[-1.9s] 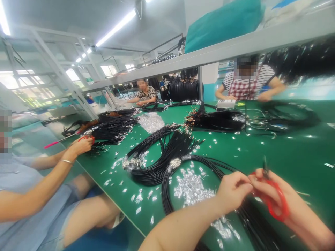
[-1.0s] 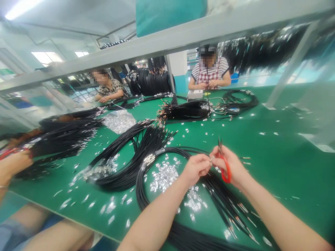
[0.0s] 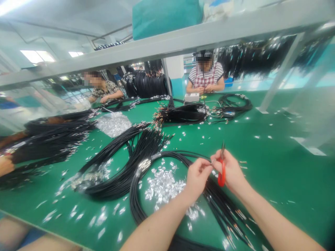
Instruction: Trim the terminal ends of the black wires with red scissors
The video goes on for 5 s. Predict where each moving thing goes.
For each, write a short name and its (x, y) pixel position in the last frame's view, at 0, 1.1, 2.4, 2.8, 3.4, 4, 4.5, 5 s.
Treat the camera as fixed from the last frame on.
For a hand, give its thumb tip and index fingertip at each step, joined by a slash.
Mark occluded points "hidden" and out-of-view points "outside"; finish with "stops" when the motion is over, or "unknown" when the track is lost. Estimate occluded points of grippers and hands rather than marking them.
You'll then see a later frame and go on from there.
red scissors: (222, 166) (217, 173) (224, 166) (223, 167) (220, 173) (224, 174) (227, 167) (223, 169)
black wire: (201, 155) (192, 155) (200, 156) stops
left hand: (211, 166)/(211, 167) (201, 157)/(199, 160) (207, 164)/(207, 167) (207, 166)/(209, 171) (208, 166)/(208, 169) (210, 168)/(209, 171) (210, 167)/(205, 167) (210, 166)/(207, 167)
right hand: (211, 162)/(218, 159) (206, 168)/(209, 165) (208, 160)/(214, 156) (208, 163)/(214, 159) (212, 165)/(214, 162) (209, 165)/(214, 164) (210, 160)/(216, 159) (212, 161)/(215, 160)

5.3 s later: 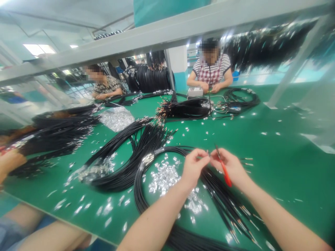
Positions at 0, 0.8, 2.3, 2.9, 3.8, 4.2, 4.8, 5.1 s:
red scissors: (224, 168) (223, 170) (250, 191) (228, 166) (227, 171) (234, 171) (230, 169) (229, 171)
left hand: (210, 157)/(207, 158) (208, 156)/(207, 158) (217, 161)/(215, 160) (215, 159)/(213, 162) (215, 161)/(210, 163) (217, 161)/(214, 164) (218, 163)/(211, 164) (218, 163)/(212, 163)
right hand: (210, 161)/(213, 157) (207, 162)/(213, 158) (227, 177)/(231, 185) (225, 163)/(226, 162) (228, 164)/(231, 170) (231, 166)/(235, 169) (235, 166)/(232, 166) (234, 167)/(231, 166)

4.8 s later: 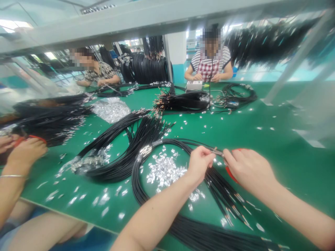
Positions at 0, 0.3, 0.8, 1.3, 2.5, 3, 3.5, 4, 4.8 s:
red scissors: (228, 160) (227, 162) (225, 166) (226, 168) (274, 173) (269, 172) (250, 163) (231, 151) (231, 153)
black wire: (202, 144) (202, 144) (201, 143) (200, 144) (219, 151) (222, 152) hidden hidden hidden
black wire: hidden hidden hidden hidden hidden (219, 182) (211, 150) (206, 149) (206, 147)
left hand: (217, 154)/(210, 156) (217, 155)/(211, 155) (216, 156)/(210, 154) (216, 155)/(210, 154) (230, 163)/(233, 159) (237, 199)/(234, 196) (225, 156)/(221, 157) (221, 153)/(217, 160) (220, 152)/(216, 155)
right hand: (234, 158)/(230, 158) (232, 159)/(229, 157) (226, 160)/(227, 160) (230, 160)/(230, 164) (266, 163)/(264, 159) (262, 164)/(260, 159) (237, 157)/(238, 146) (218, 148)/(219, 141) (219, 148)/(222, 142)

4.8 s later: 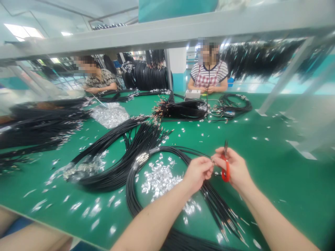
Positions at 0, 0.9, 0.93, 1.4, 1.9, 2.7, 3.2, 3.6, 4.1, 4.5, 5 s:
red scissors: (226, 163) (217, 170) (217, 171) (218, 167) (229, 168) (228, 167) (223, 167) (225, 170) (221, 165) stops
black wire: (202, 157) (195, 152) (195, 152) (193, 151) (201, 155) (200, 155) (199, 154) (196, 152) stops
left hand: (215, 162)/(212, 165) (206, 154)/(204, 158) (206, 155)/(204, 158) (204, 154)/(202, 158) (213, 161)/(210, 165) (215, 164)/(209, 166) (211, 159)/(210, 163) (209, 158)/(206, 159) stops
right hand: (214, 158)/(217, 152) (206, 167)/(209, 160) (206, 167)/(209, 160) (209, 164)/(212, 159) (212, 159)/(216, 155) (213, 159)/(217, 157) (211, 158)/(216, 157) (216, 161)/(216, 157) (217, 161)/(222, 164) (225, 163)/(225, 166) (219, 161)/(226, 165)

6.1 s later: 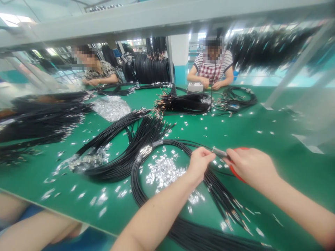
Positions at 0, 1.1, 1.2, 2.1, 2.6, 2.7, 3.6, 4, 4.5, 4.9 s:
red scissors: (230, 159) (229, 160) (228, 159) (230, 161) (251, 185) (252, 187) (284, 179) (249, 172) (265, 174) (239, 158)
black wire: (200, 146) (202, 146) (202, 146) (203, 146) (203, 147) (205, 148) (224, 161) hidden hidden hidden
black wire: hidden hidden hidden hidden hidden hidden (221, 187) (220, 187) (210, 155) (207, 148)
left hand: (215, 155)/(211, 156) (217, 151)/(214, 154) (218, 151)/(215, 155) (215, 152)/(214, 155) (216, 150)/(217, 155) (218, 151)/(218, 155) (237, 200)/(240, 201) (234, 199)/(234, 202) (227, 159)/(222, 159) (221, 156)/(217, 156)
right hand: (228, 156)/(236, 161) (228, 155)/(234, 160) (227, 154)/(233, 159) (234, 156)/(236, 162) (242, 175)/(241, 170) (242, 175)/(241, 172) (274, 168)/(274, 163) (246, 169)/(242, 162) (253, 164)/(251, 159) (225, 153)/(227, 146)

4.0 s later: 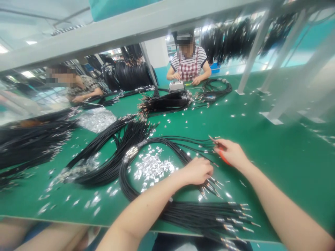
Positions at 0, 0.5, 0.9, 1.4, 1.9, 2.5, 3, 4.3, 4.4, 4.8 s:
red scissors: (220, 150) (230, 149) (203, 140) (199, 139) (198, 139) (196, 142) (197, 140) (203, 140) stops
black wire: (198, 168) (181, 142) (179, 137) (179, 136) (180, 136) (179, 136) (180, 137) (179, 136) (180, 136) (181, 136)
left hand: (209, 175)/(210, 177) (193, 142)/(192, 143) (189, 141)/(188, 142) (190, 139)/(188, 142) (190, 140)/(190, 143) (191, 143)/(187, 145) (190, 141)/(191, 145) (187, 138)/(187, 142) (189, 141)/(189, 143) (191, 143)/(191, 145)
right hand: (217, 148)/(214, 144) (220, 143)/(220, 139) (192, 138)/(195, 132) (187, 135)/(192, 131) (188, 136)/(193, 132) (186, 138)/(191, 135) (187, 137)/(193, 134) (190, 137)/(193, 133) (188, 138)/(192, 133) (189, 139)/(194, 135)

